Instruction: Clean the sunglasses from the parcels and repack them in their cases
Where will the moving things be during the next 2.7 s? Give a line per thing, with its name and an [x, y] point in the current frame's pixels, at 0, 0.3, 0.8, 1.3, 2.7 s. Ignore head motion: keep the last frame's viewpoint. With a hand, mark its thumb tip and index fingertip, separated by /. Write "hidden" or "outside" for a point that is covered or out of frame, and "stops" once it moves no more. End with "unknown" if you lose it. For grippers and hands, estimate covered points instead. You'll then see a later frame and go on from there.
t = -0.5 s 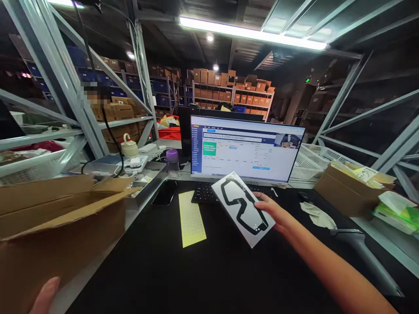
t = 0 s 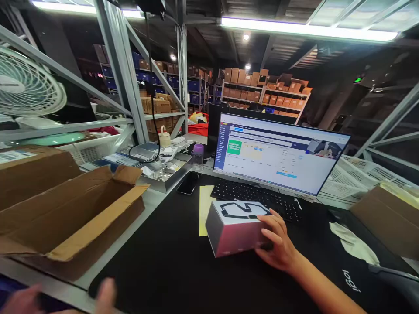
silver printed box sleeve: [239, 227] [241, 263] [248, 252] [249, 240] [238, 232]
right hand: [259, 241]/[260, 231] [251, 272]/[276, 238] [283, 282]/[280, 215] [267, 256]/[271, 232] [267, 242]/[262, 237]

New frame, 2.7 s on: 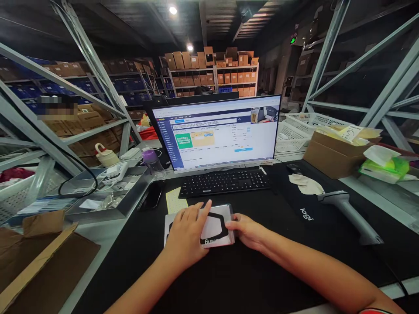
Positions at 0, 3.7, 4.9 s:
silver printed box sleeve: [200, 228] [122, 235] [122, 235]
white inner box tray: hidden [197, 287] [154, 273]
left hand: [204, 236]/[210, 203] outside/[218, 261] [181, 261]/[196, 235]
right hand: [225, 225]/[227, 220] [254, 250]/[248, 233] [221, 187]/[225, 188]

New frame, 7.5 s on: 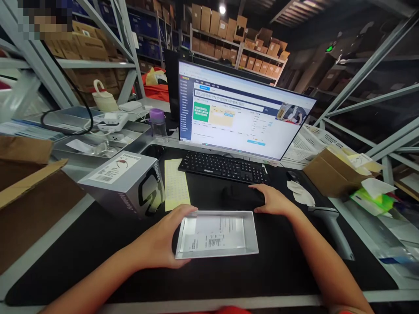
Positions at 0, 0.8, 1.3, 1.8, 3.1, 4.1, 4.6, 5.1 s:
white inner box tray: [217, 234] [227, 185] stops
black zip glasses case: [244, 197] [230, 186] [215, 220] [207, 228] [205, 196] [200, 229] [211, 229] [211, 229]
white printed paper leaflet: [213, 236] hidden hidden hidden [227, 190] stops
translucent white wrapping bag: hidden hidden hidden hidden [199, 189] [200, 223] [255, 190] [258, 188]
left hand: [183, 254]/[195, 211] [219, 216]/[209, 174] [213, 248]/[210, 194] [203, 252]/[208, 197] [187, 178]/[197, 177] [209, 250]/[208, 231] [198, 247]/[184, 217] [223, 254]/[216, 255]
right hand: [257, 209]/[250, 186] [235, 201]/[236, 174] [242, 230]/[238, 197] [232, 225]/[235, 219] [222, 237]/[222, 239] [221, 234]/[207, 222] [251, 185]/[256, 175] [261, 191]/[256, 168]

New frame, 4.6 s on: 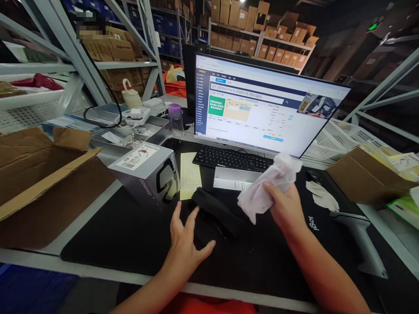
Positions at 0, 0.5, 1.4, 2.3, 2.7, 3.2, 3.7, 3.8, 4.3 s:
translucent white wrapping bag: [268, 187] [272, 184] [238, 215] [235, 203] [241, 191] [238, 192] [243, 196] stops
red sports sunglasses: [270, 185] [271, 179] [238, 214] [236, 204] [284, 192] [285, 163] [230, 184] [238, 178] [245, 178]
white protective paper strip: hidden hidden hidden hidden [298, 187] [305, 164] [242, 176] [246, 172] [243, 181]
left hand: [208, 236]/[197, 207] [232, 247]/[225, 246] [215, 210]/[225, 204] [222, 213]/[215, 196] [202, 192]/[205, 195] [220, 223]/[223, 209] [237, 201]/[229, 166] [247, 185]/[240, 167] [256, 176]/[247, 163]
right hand: [265, 181]/[270, 171] [275, 188]/[271, 163] [230, 214]/[243, 192] [258, 203]/[250, 205] [304, 186]/[298, 184] [306, 166]/[302, 166] [257, 188]/[250, 187] [254, 191]/[255, 175] [256, 187]/[252, 176]

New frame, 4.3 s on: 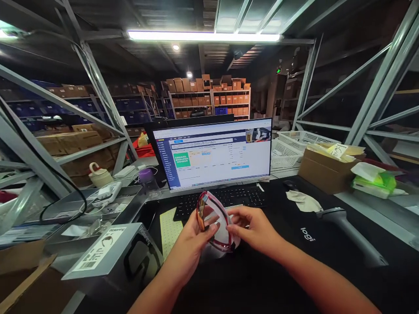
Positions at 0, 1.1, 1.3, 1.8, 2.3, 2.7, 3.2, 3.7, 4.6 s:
red sports sunglasses: [215, 223] [196, 214] [206, 227] [203, 218] [206, 218] [196, 210] [190, 212] [190, 210] [202, 213]
white protective paper strip: [219, 225] hidden hidden [251, 253] stops
cream cleaning cloth: [304, 201] [304, 201] [304, 201] [304, 201] [302, 199] [301, 197] [277, 189] [259, 199] [202, 231]
left hand: [218, 220]/[214, 207] [198, 218]/[191, 197] [212, 231]/[212, 208] [201, 224]/[201, 205] [201, 223]/[203, 205] [196, 221]/[193, 200] [190, 218]/[190, 199] [186, 221]/[188, 198] [200, 227]/[198, 204]
right hand: [228, 228]/[222, 217] [241, 253]/[229, 255] [238, 243]/[219, 229] [282, 194]/[278, 188] [288, 200]/[291, 197] [291, 194]/[296, 193] [278, 170]/[283, 178] unknown

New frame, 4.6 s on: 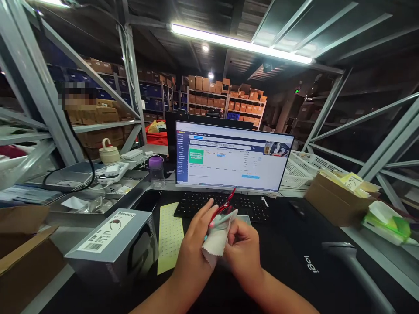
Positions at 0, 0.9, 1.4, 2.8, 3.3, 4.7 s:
red sports sunglasses: [219, 218] [218, 212] [217, 215] [217, 242] [219, 250] [222, 231]
cream cleaning cloth: [218, 237] [225, 231] [221, 234] [233, 250] [233, 264] [265, 231]
left hand: [214, 232]/[218, 208] [216, 231]/[217, 203] [215, 233]/[215, 204] [203, 233]/[211, 218] [215, 242]/[221, 232] [205, 232]/[207, 227]
right hand: [218, 239]/[235, 248] [219, 232]/[235, 242] [217, 233]/[234, 242] [246, 247]/[261, 246] [235, 262]/[255, 258] [260, 220]/[271, 217]

